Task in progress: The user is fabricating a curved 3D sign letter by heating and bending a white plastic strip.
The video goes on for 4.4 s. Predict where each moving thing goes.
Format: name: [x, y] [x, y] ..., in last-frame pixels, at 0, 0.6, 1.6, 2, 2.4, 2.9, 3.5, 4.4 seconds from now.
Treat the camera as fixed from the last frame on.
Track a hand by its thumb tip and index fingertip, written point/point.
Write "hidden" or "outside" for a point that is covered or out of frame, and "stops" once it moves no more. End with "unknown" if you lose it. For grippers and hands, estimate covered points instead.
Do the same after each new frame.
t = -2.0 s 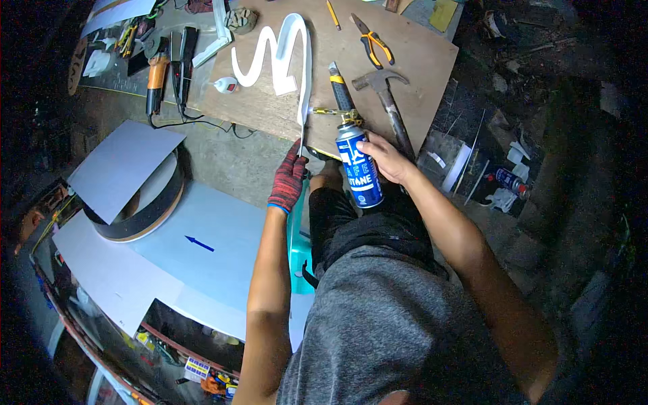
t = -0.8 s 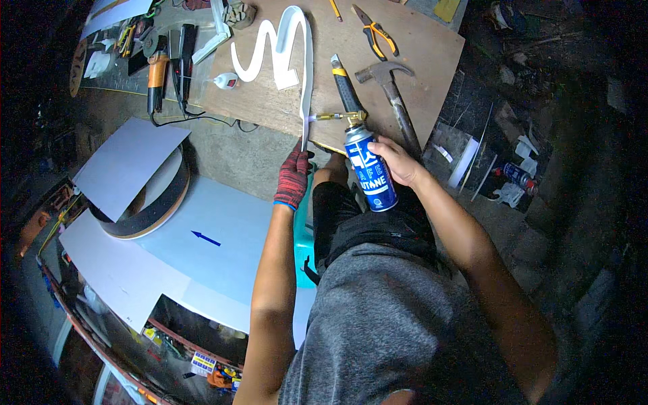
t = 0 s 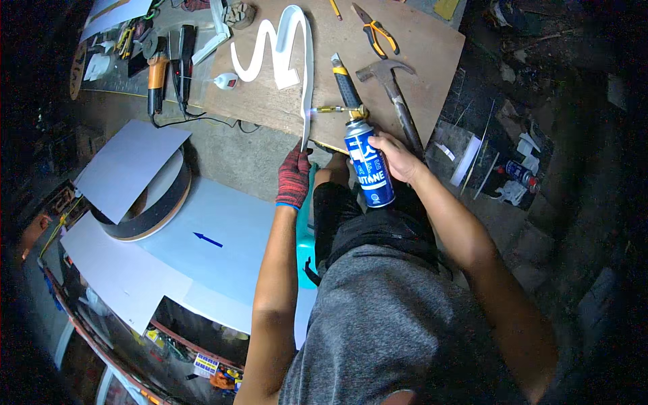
blue butane can with torch head: [369, 164] [368, 152] [368, 157] [369, 163] [371, 167] [370, 155] [415, 8] [419, 16]
white plastic strip joined to curved sign letter: [307, 103] [308, 101] [310, 101] [309, 103] [311, 102] [312, 101] [313, 99] [319, 97]
left hand: [303, 153]/[307, 146] [303, 154]/[302, 137] [308, 155]/[306, 138] [307, 153]/[305, 136] [307, 153]/[306, 136] [308, 154]/[307, 136] [312, 154]/[309, 134] [315, 153]/[314, 133]
right hand: [369, 137]/[353, 143] [369, 125]/[357, 129] [370, 132]/[357, 135] [371, 140]/[358, 139] [371, 143]/[357, 140] [372, 134]/[361, 124] [413, 15]/outside [309, 73]/[303, 69]

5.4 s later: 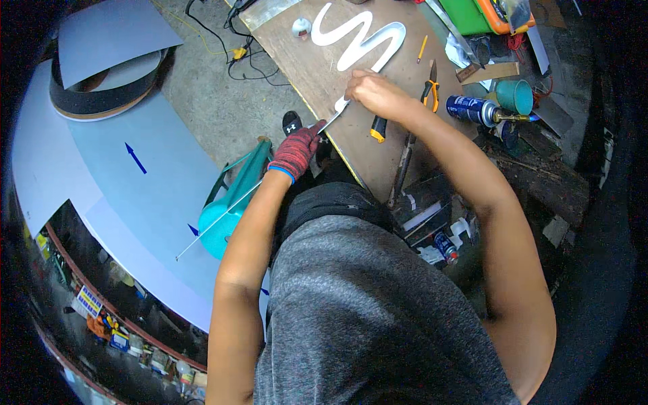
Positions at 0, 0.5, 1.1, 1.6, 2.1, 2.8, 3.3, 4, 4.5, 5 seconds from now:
left hand: [313, 140]/[324, 123] [315, 136]/[322, 121] [315, 128]/[328, 110] [312, 131]/[327, 114] [311, 140]/[328, 112] [325, 146]/[325, 113] [319, 149]/[321, 111] [312, 147]/[324, 110] [311, 135]/[328, 111] [314, 135]/[328, 110]
right hand: [355, 98]/[351, 97] [355, 98]/[349, 100] [355, 98]/[349, 102] [354, 98]/[347, 102] [353, 97]/[347, 100] [353, 97]/[345, 100] [353, 93]/[346, 96] [345, 90]/[348, 90] [353, 86]/[343, 83] [351, 98]/[348, 96]

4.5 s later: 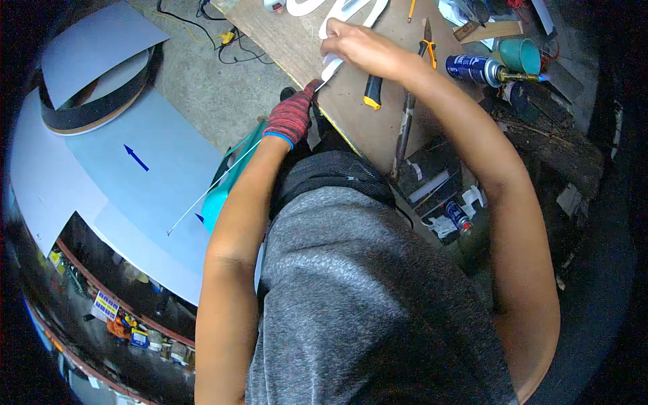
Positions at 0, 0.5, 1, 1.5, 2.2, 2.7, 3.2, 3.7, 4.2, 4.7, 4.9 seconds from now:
left hand: [302, 110]/[318, 82] [306, 109]/[318, 82] [308, 112]/[317, 81] [307, 103]/[318, 81] [320, 93]/[323, 81] [316, 89]/[319, 79] stops
right hand: [339, 53]/[328, 51] [339, 66]/[336, 64] [338, 67]/[334, 67] [340, 65]/[335, 67] [337, 66]/[334, 66] [339, 66]/[331, 66] [335, 69]/[331, 67] [336, 70]/[334, 69] [342, 61]/[333, 64] stops

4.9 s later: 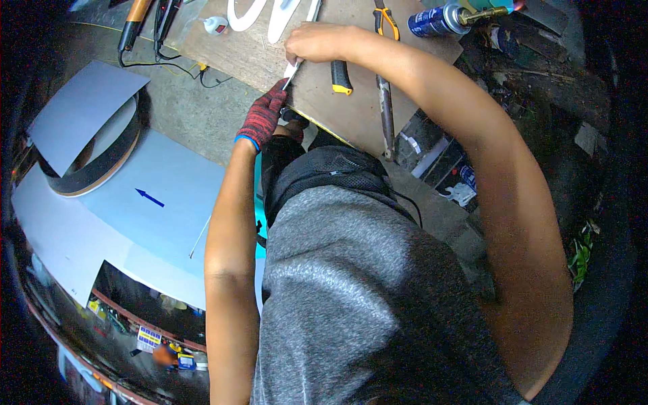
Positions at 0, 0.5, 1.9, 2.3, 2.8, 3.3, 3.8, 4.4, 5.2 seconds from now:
white plastic strip joined to curved sign letter: [292, 69] [296, 59] [294, 73] [301, 55] stops
small white square plastic piece: hidden hidden hidden [336, 76] [352, 101] [355, 101] stops
right hand: [300, 56]/[295, 58] [302, 26]/[284, 29] [304, 60]/[294, 64] [350, 71]/[345, 65] [354, 87]/[351, 75] [306, 44]/[316, 39] [312, 16]/[325, 19] [310, 14]/[324, 17] [309, 8]/[325, 12]

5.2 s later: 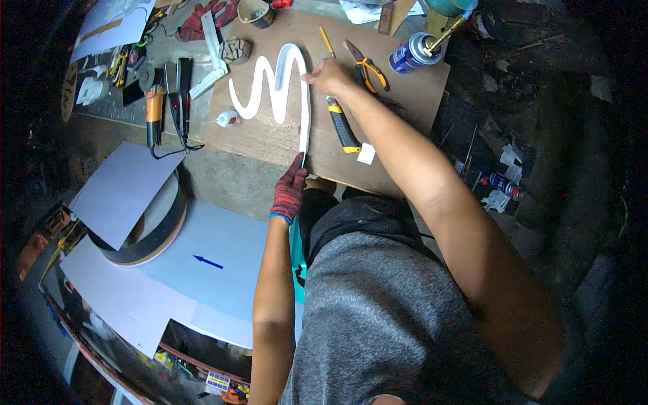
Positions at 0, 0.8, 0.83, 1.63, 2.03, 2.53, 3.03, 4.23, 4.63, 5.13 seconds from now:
white plastic strip joined to curved sign letter: [305, 127] [314, 125] [313, 125] [319, 124] [318, 125] [317, 124] [311, 125] [306, 127] [303, 127] [307, 118]
left hand: [304, 171]/[301, 156] [313, 177]/[303, 155] [314, 179]/[303, 156] [313, 175]/[313, 171] [309, 181]/[311, 163] [308, 184]/[307, 161] [308, 186]/[300, 165] [299, 201]/[297, 190] [300, 196]/[298, 184] [308, 187]/[304, 174]
right hand: [299, 80]/[314, 78] [310, 78]/[321, 79] [311, 78]/[321, 79] [314, 76]/[325, 77] [315, 76]/[326, 78] [316, 86]/[328, 87] [308, 89]/[321, 88] [301, 88]/[315, 84] [371, 118]/[376, 114] [367, 204]/[369, 200]

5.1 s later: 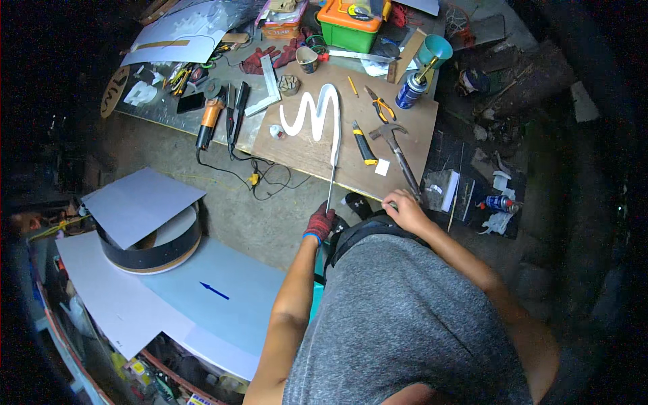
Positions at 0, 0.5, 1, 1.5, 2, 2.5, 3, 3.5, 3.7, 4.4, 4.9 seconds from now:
white plastic strip joined to curved sign letter: [335, 151] [340, 148] [342, 147] [340, 147] [335, 148] [328, 151] [325, 151] [322, 152] [326, 152] [334, 156] [339, 158]
left hand: [331, 210]/[327, 201] [336, 238]/[333, 225] [338, 237]/[335, 226] [336, 237]/[336, 225] [336, 240]/[333, 232] [329, 253]/[328, 246] [325, 256]/[320, 247] [323, 258]/[318, 248] [325, 258]/[321, 248] [335, 267]/[332, 256] [327, 255]/[320, 249]
right hand: [386, 206]/[388, 204] [381, 215]/[383, 213] [379, 219]/[381, 216] [379, 224]/[380, 221] [376, 234]/[378, 231] [391, 223]/[391, 219] [395, 217]/[394, 214] [389, 219]/[388, 217] [386, 219]/[386, 217] [340, 218]/[346, 216] [332, 218]/[329, 218]

